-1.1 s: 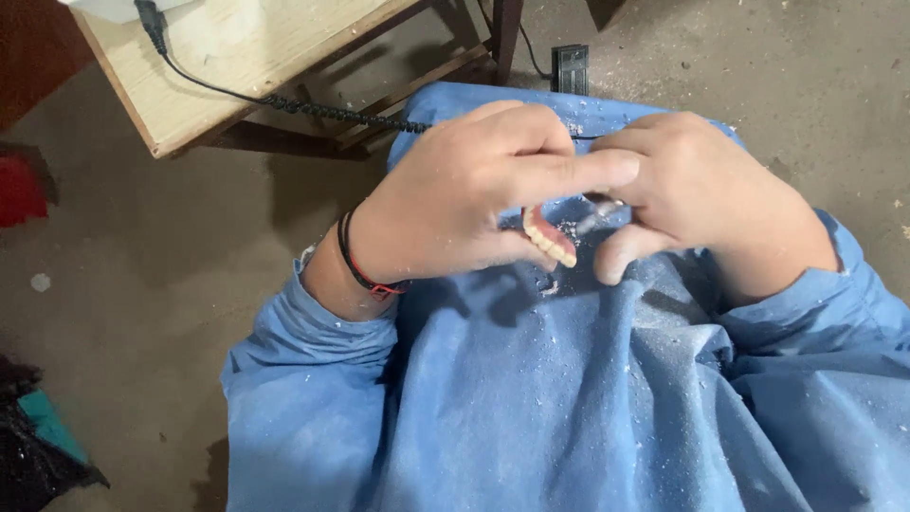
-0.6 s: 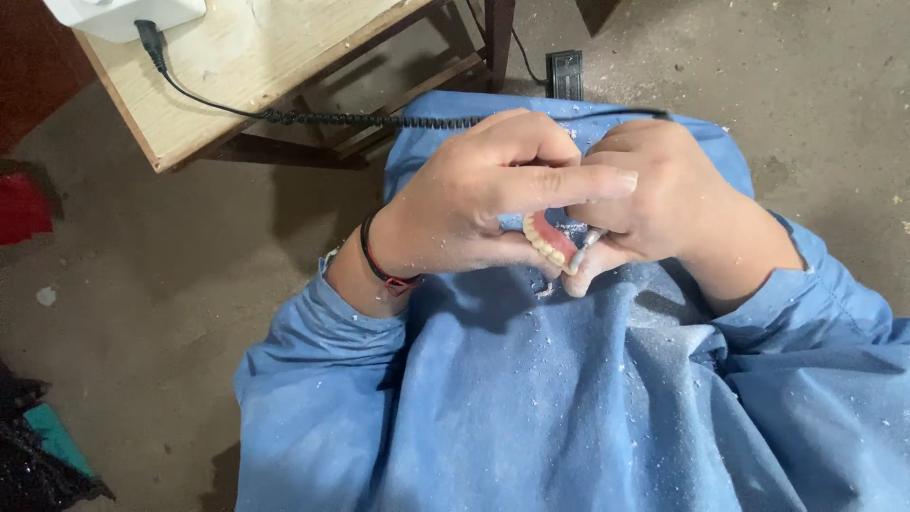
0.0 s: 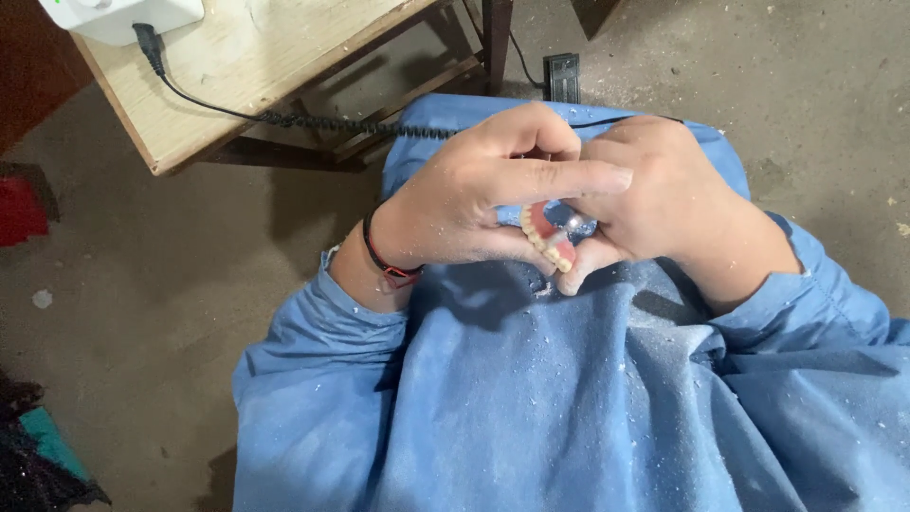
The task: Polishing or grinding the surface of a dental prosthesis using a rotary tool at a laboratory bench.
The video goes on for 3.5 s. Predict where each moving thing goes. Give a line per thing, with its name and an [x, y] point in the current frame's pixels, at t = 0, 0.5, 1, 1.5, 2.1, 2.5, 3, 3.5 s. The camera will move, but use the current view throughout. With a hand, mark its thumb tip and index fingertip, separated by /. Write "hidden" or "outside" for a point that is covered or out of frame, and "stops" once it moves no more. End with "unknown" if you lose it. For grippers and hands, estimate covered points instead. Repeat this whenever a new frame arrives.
pink denture with white teeth: [542, 232] [545, 234] [550, 240] [560, 252] [538, 205] stops
corded rotary handpiece: [580, 220] [597, 228] [587, 230] [580, 228] [578, 197] [578, 186] [591, 152] [594, 158]
left hand: [582, 269]/[611, 182] [577, 256]/[602, 193] [603, 243]/[602, 204] [594, 279]/[623, 204] [606, 267]/[564, 131] [613, 255]/[572, 132] [607, 254]/[569, 127] [611, 265]/[572, 138]
right hand: [568, 295]/[592, 206] [572, 293]/[593, 199] [584, 270]/[597, 194] [574, 293]/[554, 211] [573, 215]/[579, 182] [575, 175]/[599, 178] [584, 156]/[619, 150] [586, 153]/[623, 154]

